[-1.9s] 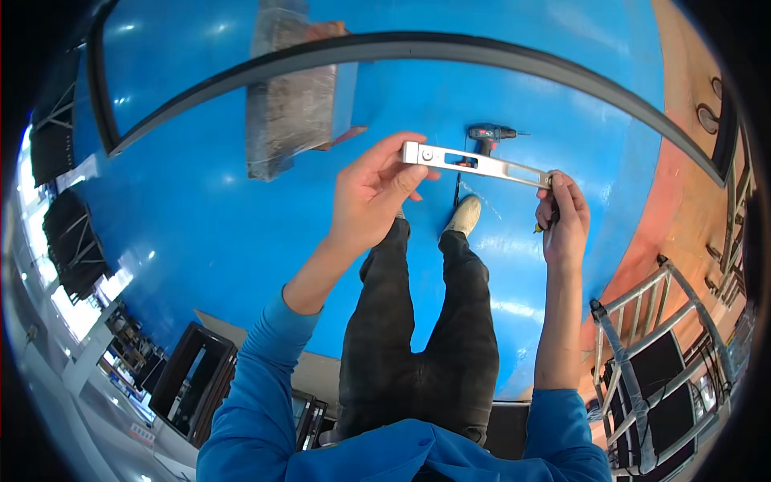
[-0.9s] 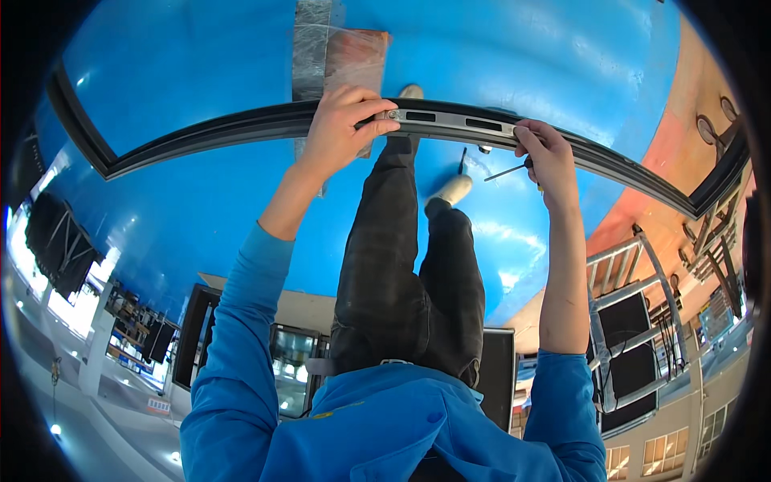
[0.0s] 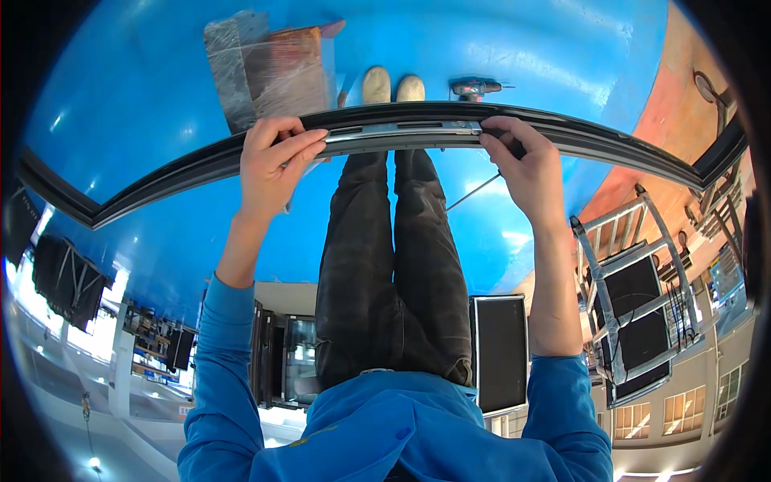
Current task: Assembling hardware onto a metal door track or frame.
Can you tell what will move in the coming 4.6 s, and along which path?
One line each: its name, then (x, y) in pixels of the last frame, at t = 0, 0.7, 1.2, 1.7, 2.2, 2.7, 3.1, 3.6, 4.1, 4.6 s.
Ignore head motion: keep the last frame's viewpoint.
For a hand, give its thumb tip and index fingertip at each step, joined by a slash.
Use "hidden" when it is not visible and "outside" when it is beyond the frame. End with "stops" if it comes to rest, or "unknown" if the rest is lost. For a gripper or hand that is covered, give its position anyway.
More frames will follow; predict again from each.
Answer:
silver slotted lock plate: (400, 129) (397, 128) (387, 117) (377, 107) (242, 84) (313, 88) (391, 102) (406, 111) (411, 107) (413, 106)
yellow and black T-handle hex key: (498, 174) (497, 180) (505, 174) (475, 193) (427, 133) (434, 120) stops
orange and black T-handle hex key: (456, 117) (456, 117) (456, 117) (456, 117) (456, 117) (448, 112) (553, 240) (556, 205) (558, 190) (555, 183)
left hand: (319, 147)/(322, 133) (314, 146)/(319, 131) (310, 133)/(317, 120) (300, 126)/(305, 113) (218, 138)/(221, 130) (260, 141)/(261, 130) (309, 127)/(313, 117) (331, 129)/(335, 119) (333, 123)/(335, 114) (333, 119)/(335, 109)
right hand: (489, 142)/(485, 129) (485, 136)/(485, 121) (496, 128)/(490, 117) (470, 178)/(468, 169) (427, 129)/(434, 125) (438, 114)/(440, 109) (530, 217)/(534, 207) (535, 180)/(540, 175) (544, 165)/(545, 155) (545, 150)/(545, 141)

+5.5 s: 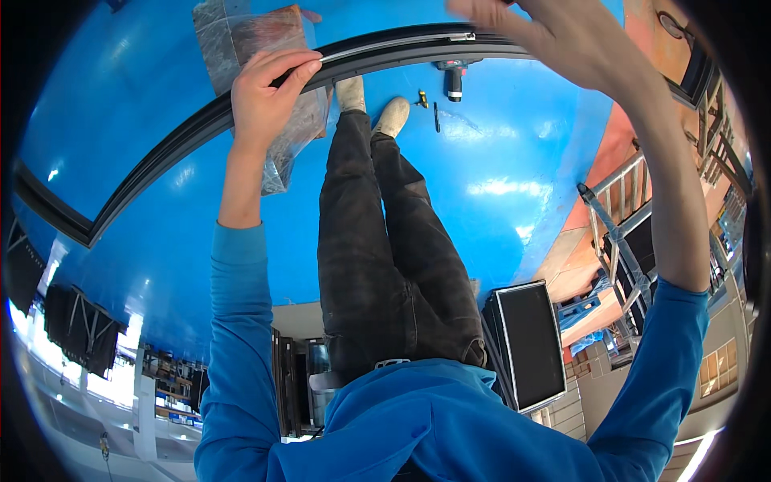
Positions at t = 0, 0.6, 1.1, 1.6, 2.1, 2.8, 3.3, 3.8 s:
orange and black T-handle hex key: (488, 12) hidden hidden hidden hidden (451, 15) (455, 3) (457, 3)
left hand: (318, 66)/(320, 56) (316, 63)/(316, 53) (312, 60)/(311, 50) stops
right hand: (481, 15)/(485, 10) outside outside outside outside outside outside outside

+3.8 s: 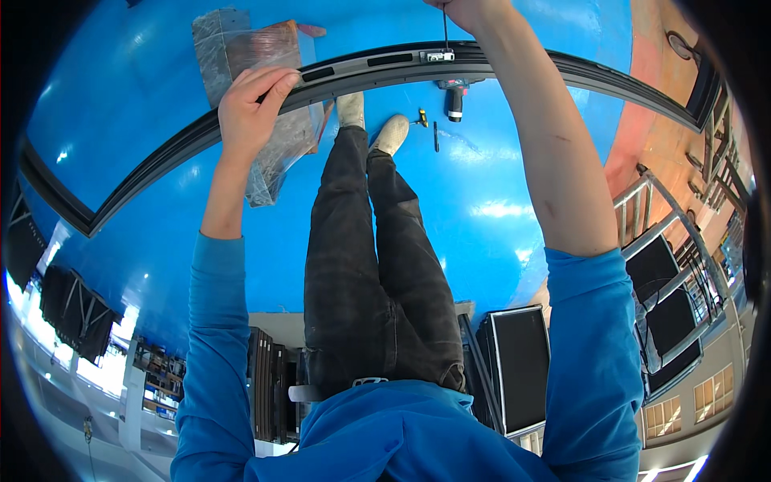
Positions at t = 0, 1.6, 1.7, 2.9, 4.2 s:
silver slotted lock plate: (370, 63) (374, 62) (371, 63) (365, 68) (348, 67)
orange and black T-handle hex key: (445, 20) (463, 17) (460, 15) outside (274, 63)
right hand: outside outside outside outside (230, 31)/(250, 15)

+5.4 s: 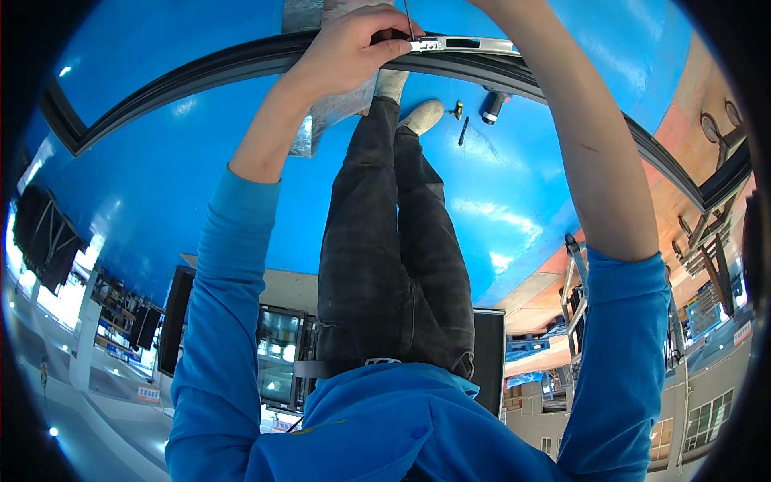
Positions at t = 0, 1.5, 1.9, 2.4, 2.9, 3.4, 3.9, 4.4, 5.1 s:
silver slotted lock plate: (488, 46) (496, 54) (494, 54) (497, 55) (498, 55) (501, 57) (501, 57) (498, 56) (491, 52)
orange and black T-handle hex key: (407, 12) (417, 12) (411, 15) (420, 13) (417, 14) (422, 19) (420, 21) (417, 22) (407, 17)
left hand: (410, 45)/(416, 39) (391, 40)/(410, 10) (392, 40)/(411, 6) (392, 42)/(416, 8) (396, 40)/(418, 7) (401, 42)/(415, 4) (404, 40)/(413, 4) (400, 43)/(408, 7) (392, 38)/(410, 5)

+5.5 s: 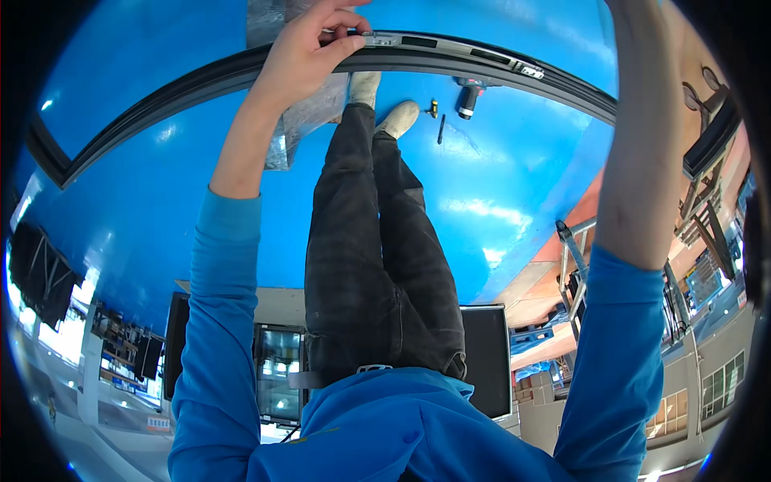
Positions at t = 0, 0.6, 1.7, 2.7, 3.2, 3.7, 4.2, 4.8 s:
silver slotted lock plate: (454, 48) (446, 65) (443, 79) (439, 64) (433, 68) (440, 67) (434, 70) (428, 67)
orange and black T-handle hex key: (452, 66) (548, 144) (541, 153) (545, 149) (537, 143) (554, 154) (557, 143) (537, 166)
left hand: (357, 48)/(365, 16) (356, 65)/(374, 53) (352, 88)/(365, 75) (345, 72)/(357, 58) (353, 77)/(366, 59) (361, 69)/(375, 54) (363, 78)/(373, 60) (356, 93)/(372, 61)

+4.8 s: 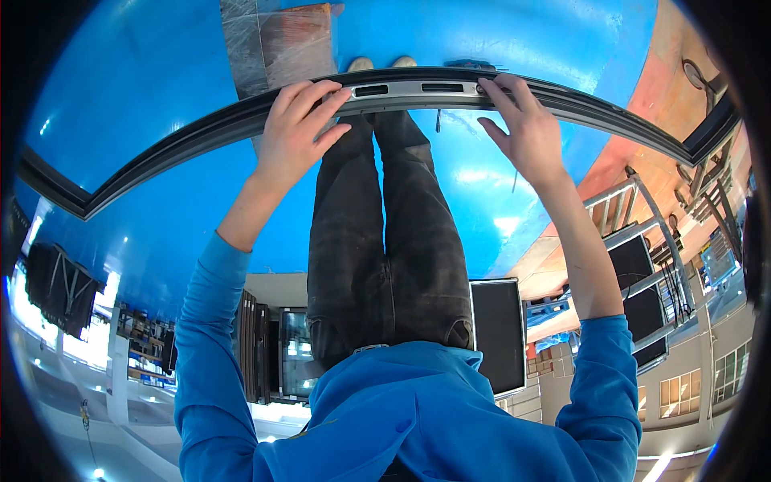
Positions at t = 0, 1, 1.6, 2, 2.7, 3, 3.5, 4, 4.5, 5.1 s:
silver slotted lock plate: (406, 89) (409, 90) (399, 90) (370, 92) (365, 92) (374, 89) (370, 93) (409, 91) (402, 97) (428, 92)
orange and black T-handle hex key: (517, 175) (502, 166) (457, 162) (439, 141) (450, 137) (444, 163) (437, 169) (484, 182) (493, 175) (493, 180)
left hand: (342, 121)/(352, 93) (342, 118)/(346, 93) (335, 110)/(344, 94) (330, 109)/(340, 97) (330, 117)/(340, 97) (342, 114)/(351, 88) (344, 106)/(347, 90) (340, 119)/(342, 92) (427, 112)/(438, 86) (420, 108)/(435, 85)
right hand: (490, 116)/(484, 84) (487, 108)/(482, 86) (416, 98)/(410, 85) (385, 94)/(381, 89) (392, 94)/(384, 87) (401, 101)/(389, 82) (404, 107)/(387, 80) (465, 110)/(458, 86) (483, 115)/(486, 86) (496, 131)/(512, 112)

